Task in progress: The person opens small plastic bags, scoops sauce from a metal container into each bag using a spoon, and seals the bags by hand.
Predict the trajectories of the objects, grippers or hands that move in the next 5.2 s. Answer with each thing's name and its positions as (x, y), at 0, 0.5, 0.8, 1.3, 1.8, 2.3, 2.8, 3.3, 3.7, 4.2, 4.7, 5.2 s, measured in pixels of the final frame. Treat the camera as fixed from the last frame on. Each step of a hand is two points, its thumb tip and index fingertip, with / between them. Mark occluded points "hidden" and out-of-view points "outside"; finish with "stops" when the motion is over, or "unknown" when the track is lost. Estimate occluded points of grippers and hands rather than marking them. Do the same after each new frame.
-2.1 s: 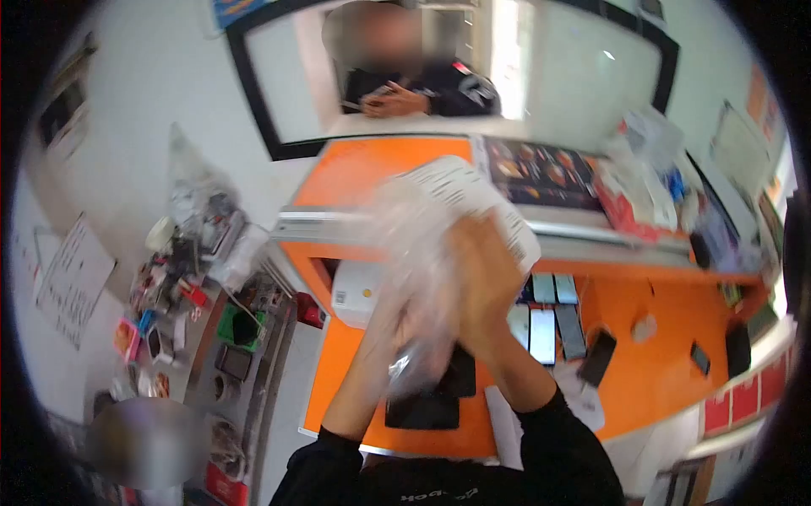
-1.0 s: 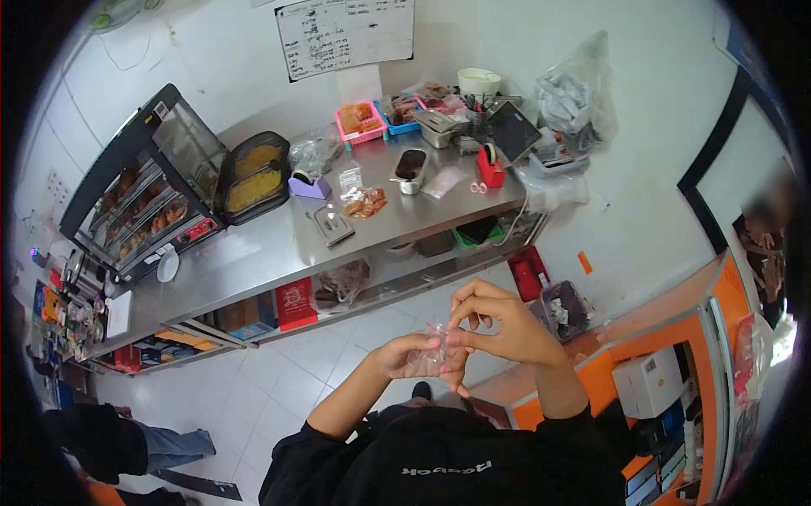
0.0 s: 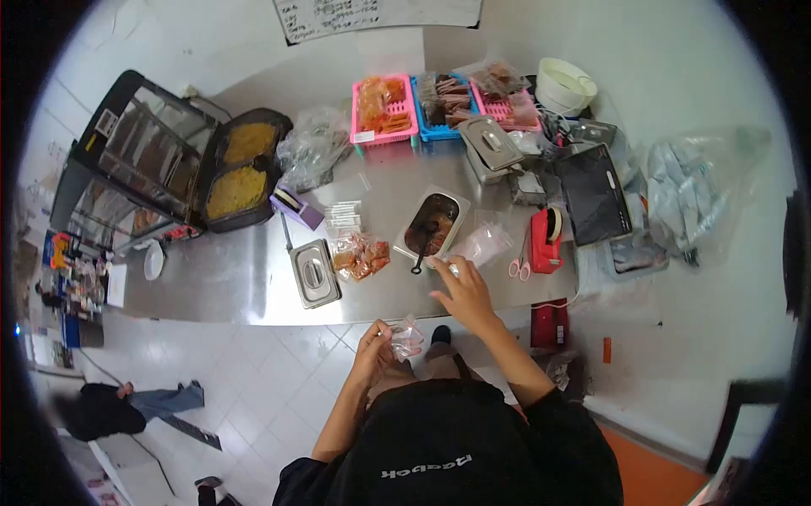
small clear zip bag: (405, 339) (390, 299) (377, 286) (377, 273) (386, 257) (392, 250) (393, 252) (393, 254) (395, 262) (399, 270) (399, 274) (394, 281)
black long-handled spoon: (424, 247) (433, 217) (423, 232) (424, 228) (421, 220) (432, 210) (441, 203) (424, 225) (453, 229) (432, 244) (455, 241) (454, 240)
left hand: (387, 330)/(387, 336) (375, 298)/(382, 289) (366, 284)/(372, 277) (370, 271)/(378, 263) (377, 253)/(388, 249) (384, 245)/(391, 237) (385, 247)/(392, 239) (386, 249)/(392, 240) (386, 255)/(394, 246) (390, 264)/(396, 254) (390, 269)/(395, 258) (386, 274)/(393, 264)
right hand: (437, 291)/(437, 263) (438, 232)/(440, 223) (437, 260)/(427, 248) (443, 247)/(432, 237) (432, 228)/(428, 220) (443, 219)/(441, 214) (448, 218)/(444, 210) (435, 235)/(431, 229) (473, 224)/(468, 224) (447, 242)/(443, 243) (482, 237)/(477, 235) (489, 237)/(484, 236)

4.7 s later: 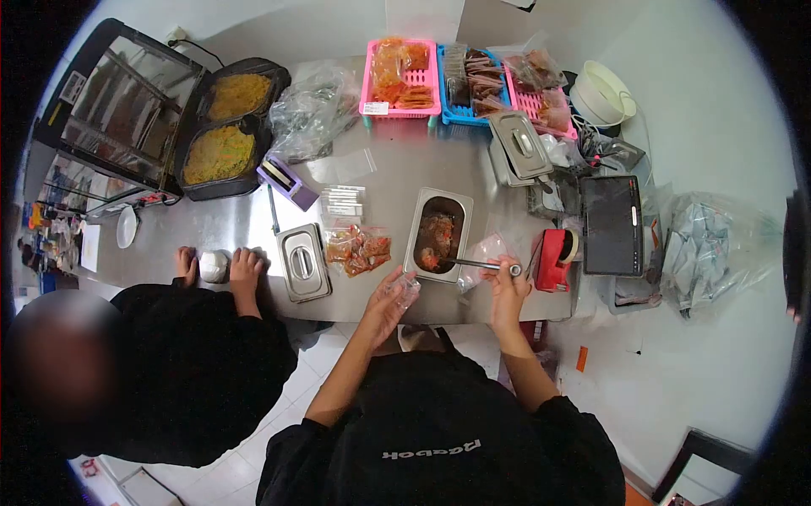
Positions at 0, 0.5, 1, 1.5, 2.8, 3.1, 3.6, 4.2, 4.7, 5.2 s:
small clear zip bag: (405, 290) (399, 298) (389, 296) (410, 267) (416, 235) (409, 226) (426, 235) (433, 257) (420, 290) (386, 306)
black long-handled spoon: (474, 263) (471, 258) (466, 259) (496, 237) (484, 234) (430, 280) stops
left hand: (397, 286)/(402, 268) (393, 292)/(399, 275) (378, 287)/(383, 282) (400, 258)/(406, 254) (406, 230)/(408, 220) (397, 228)/(400, 213) (415, 246)/(412, 227) (422, 271)/(416, 254) (407, 295)/(387, 269) (378, 302)/(379, 293)
right hand: (503, 264)/(497, 259) (509, 263)/(502, 259) (503, 261)/(497, 256) (540, 242)/(535, 238) (509, 242)/(507, 232) (449, 246)/(438, 245) (442, 239)/(437, 239) (443, 251)/(453, 246) (432, 286)/(431, 279) (394, 296)/(393, 291)

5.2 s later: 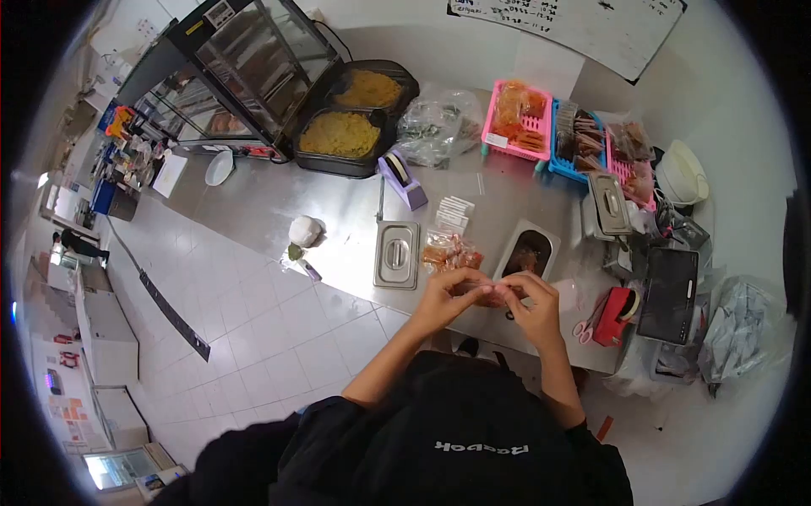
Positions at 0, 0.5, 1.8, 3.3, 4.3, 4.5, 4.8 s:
small clear zip bag: (492, 295) (442, 253) (466, 246) hidden hidden hidden hidden
small clear zip bag: hidden hidden (513, 222) (475, 233) (487, 232) (494, 253) (486, 275)
left hand: (485, 290)/(486, 284) (427, 259)/(425, 256) (501, 225)/(498, 229) (472, 218)/(472, 211) (469, 245)/(462, 239) (478, 268)/(485, 250) (484, 282)/(491, 266)
right hand: (501, 287)/(501, 284) (460, 257)/(464, 254) (527, 231)/(534, 232) (491, 236)/(482, 237) (506, 238)/(511, 254) (502, 255)/(514, 258) (513, 293)/(531, 270)

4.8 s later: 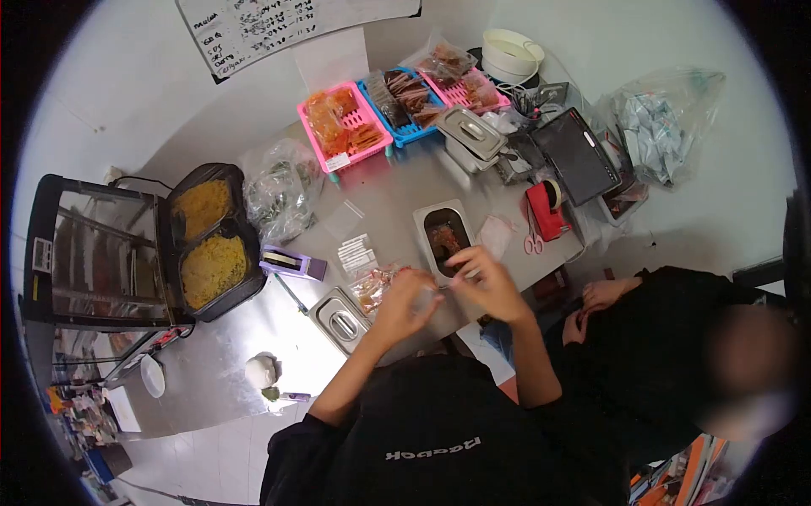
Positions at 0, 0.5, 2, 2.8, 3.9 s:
black long-handled spoon: hidden (461, 251) (450, 243) (460, 236) (462, 231)
small clear zip bag: (433, 293) (431, 301) (407, 291) (428, 301) (438, 301)
left hand: (436, 299)/(430, 283) (429, 293)/(433, 288) (421, 296)/(412, 272) (440, 296)/(425, 278) (452, 296)/(428, 283)
right hand: (466, 286)/(465, 258) (466, 257)/(467, 250) (460, 265)/(453, 258) (473, 254)/(467, 245) (471, 242)/(469, 238)

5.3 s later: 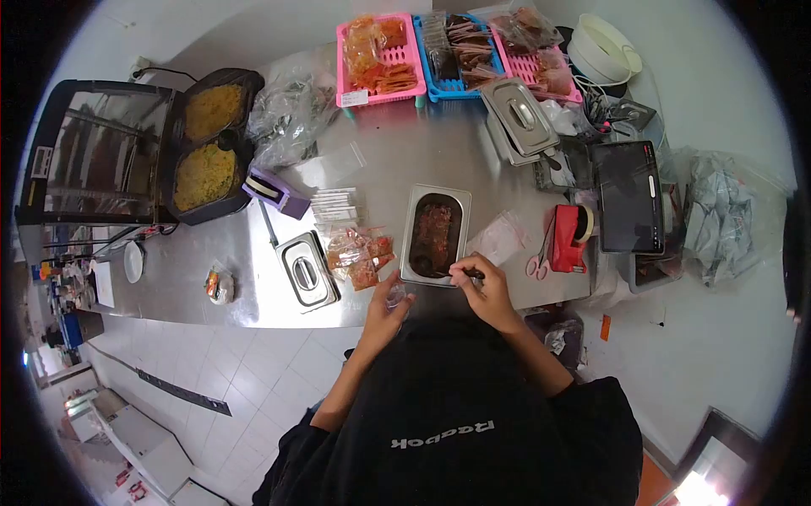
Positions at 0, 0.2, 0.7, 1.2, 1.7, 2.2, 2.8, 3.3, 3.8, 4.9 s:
black long-handled spoon: (447, 271) (466, 255) (469, 250) (484, 239) (492, 228) (465, 260) (495, 251) (446, 267) (412, 278) (412, 278)
small clear zip bag: (397, 295) (396, 294) (371, 276) (381, 266) (418, 246) (424, 241) (420, 239) (414, 227) (421, 240) (441, 227)
left hand: (411, 297)/(397, 271) (410, 294)/(397, 271) (383, 281)/(373, 259) (383, 266)/(382, 246) (408, 244)/(413, 236) (407, 238)/(417, 223) (408, 240)/(415, 220) (398, 233)/(398, 219) (410, 246)/(412, 232) (428, 245)/(417, 230)
right hand: (457, 269)/(458, 267) (484, 244)/(481, 244) (500, 239)/(498, 241) (524, 223)/(523, 225) (533, 209)/(534, 211) (457, 282)/(471, 270) (516, 258)/(534, 250) (454, 238)/(440, 238) (440, 247)/(429, 246) (448, 237)/(462, 222)

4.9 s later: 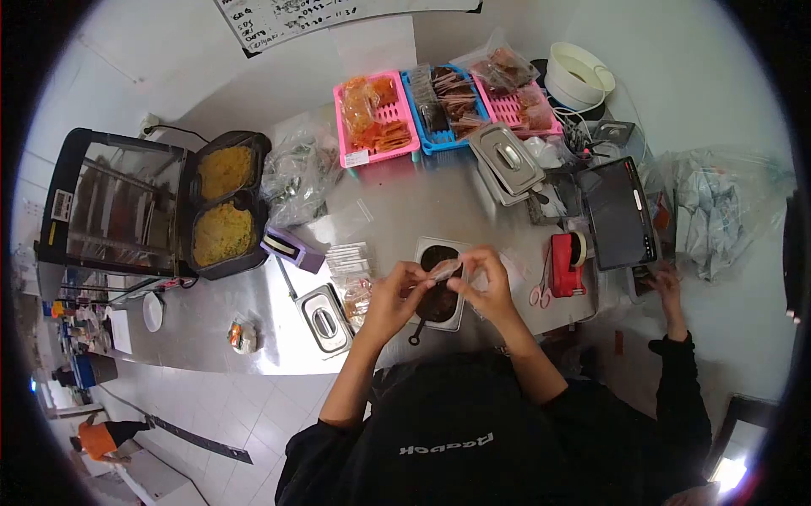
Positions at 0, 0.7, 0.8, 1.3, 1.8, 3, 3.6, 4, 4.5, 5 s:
small clear zip bag: (442, 271) (435, 284) (433, 286) (436, 299) (383, 270) (387, 256) stops
small clear zip bag: hidden hidden hidden hidden (522, 263) (497, 288) (476, 295) (456, 266) (455, 292) (429, 308)
left hand: (433, 287)/(422, 275) (430, 290)/(423, 275) (429, 293)/(423, 281) (434, 294)/(431, 290) (380, 262)/(376, 265) (481, 301)/(480, 295) (474, 311)/(471, 317) (455, 298)/(447, 295) (444, 291)/(433, 285) (412, 308)/(414, 307)
right hand: (449, 279)/(460, 265) (451, 287)/(454, 281) (454, 282)/(456, 277) (456, 291)/(457, 288) (531, 263)/(536, 256) (503, 289)/(516, 270) (476, 309)/(479, 316) (472, 289)/(474, 281) (464, 282)/(451, 289) (442, 304)/(438, 306)

